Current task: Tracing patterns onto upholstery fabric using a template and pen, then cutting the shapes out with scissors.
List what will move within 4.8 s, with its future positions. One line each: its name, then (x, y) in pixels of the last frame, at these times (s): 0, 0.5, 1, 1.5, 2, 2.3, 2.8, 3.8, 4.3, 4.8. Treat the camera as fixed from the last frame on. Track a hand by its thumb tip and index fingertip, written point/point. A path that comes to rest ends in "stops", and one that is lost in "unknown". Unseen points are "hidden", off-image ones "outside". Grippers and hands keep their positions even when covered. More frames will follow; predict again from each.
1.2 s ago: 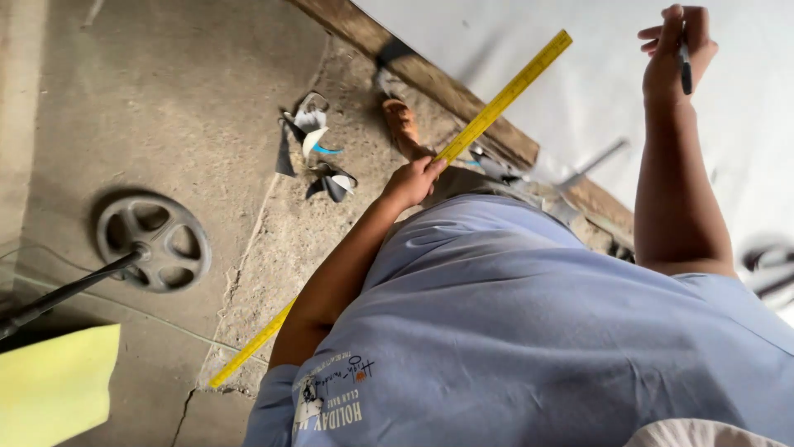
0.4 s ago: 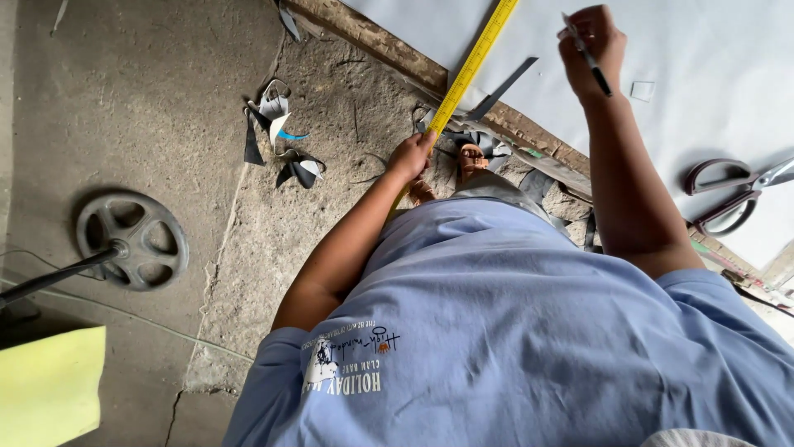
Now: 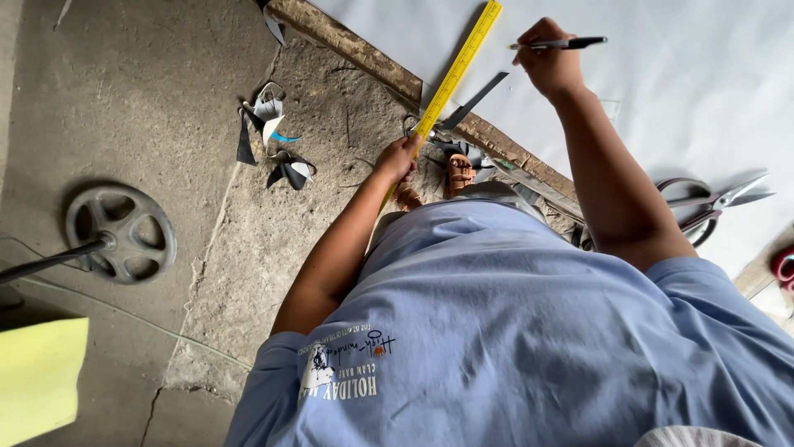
long yellow ruler: (391, 189) (391, 189) (390, 188) (392, 189) (437, 230) (489, 283) (538, 300) (565, 304) (559, 307) (521, 328)
black pen: (561, 43) (521, 30) (503, 29) outside (629, 106) (674, 230) (772, 258) (728, 185) (744, 169) (684, 209)
large dark-handled scissors: (707, 205) (707, 205) (707, 205) (707, 205) (707, 205) (707, 205) outside outside stops
left hand: (420, 134)/(420, 154) (420, 132)/(418, 152) (420, 132)/(419, 149) (420, 135)/(419, 154) (474, 176)/(463, 181) (536, 229)/(528, 242) (591, 253)/(580, 264) (604, 258)/(588, 266) (604, 260)/(581, 256) (591, 256)/(570, 257)
right hand: (522, 50)/(523, 42) (497, 45)/(487, 42) (477, 39)/(489, 52) outside (621, 83)/(636, 92) (662, 209)/(711, 212) (767, 255)/outside (698, 192)/(694, 196) (719, 171)/(715, 172) (666, 198)/(660, 191)

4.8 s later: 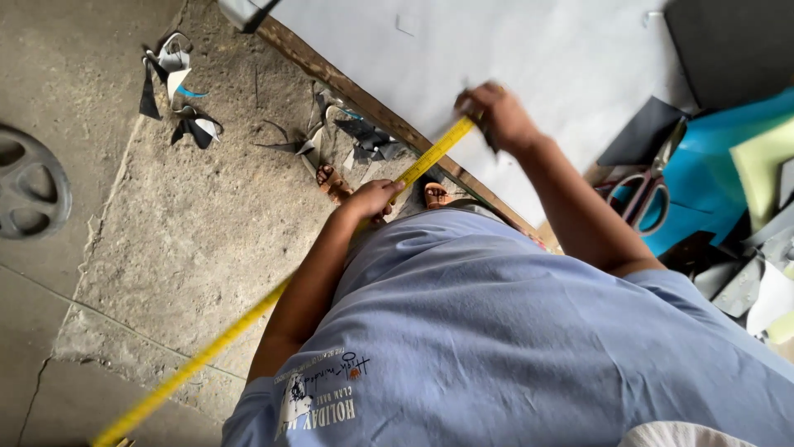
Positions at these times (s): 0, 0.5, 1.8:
long yellow ruler: (325, 251) (255, 2) outside
black pen: (481, 124) (365, 105) (322, 15)
left hand: (405, 180)/(400, 190) (230, 69)/(210, 43) outside
right hand: (462, 111)/(458, 105) (347, 80)/(357, 64) (321, 4)/outside

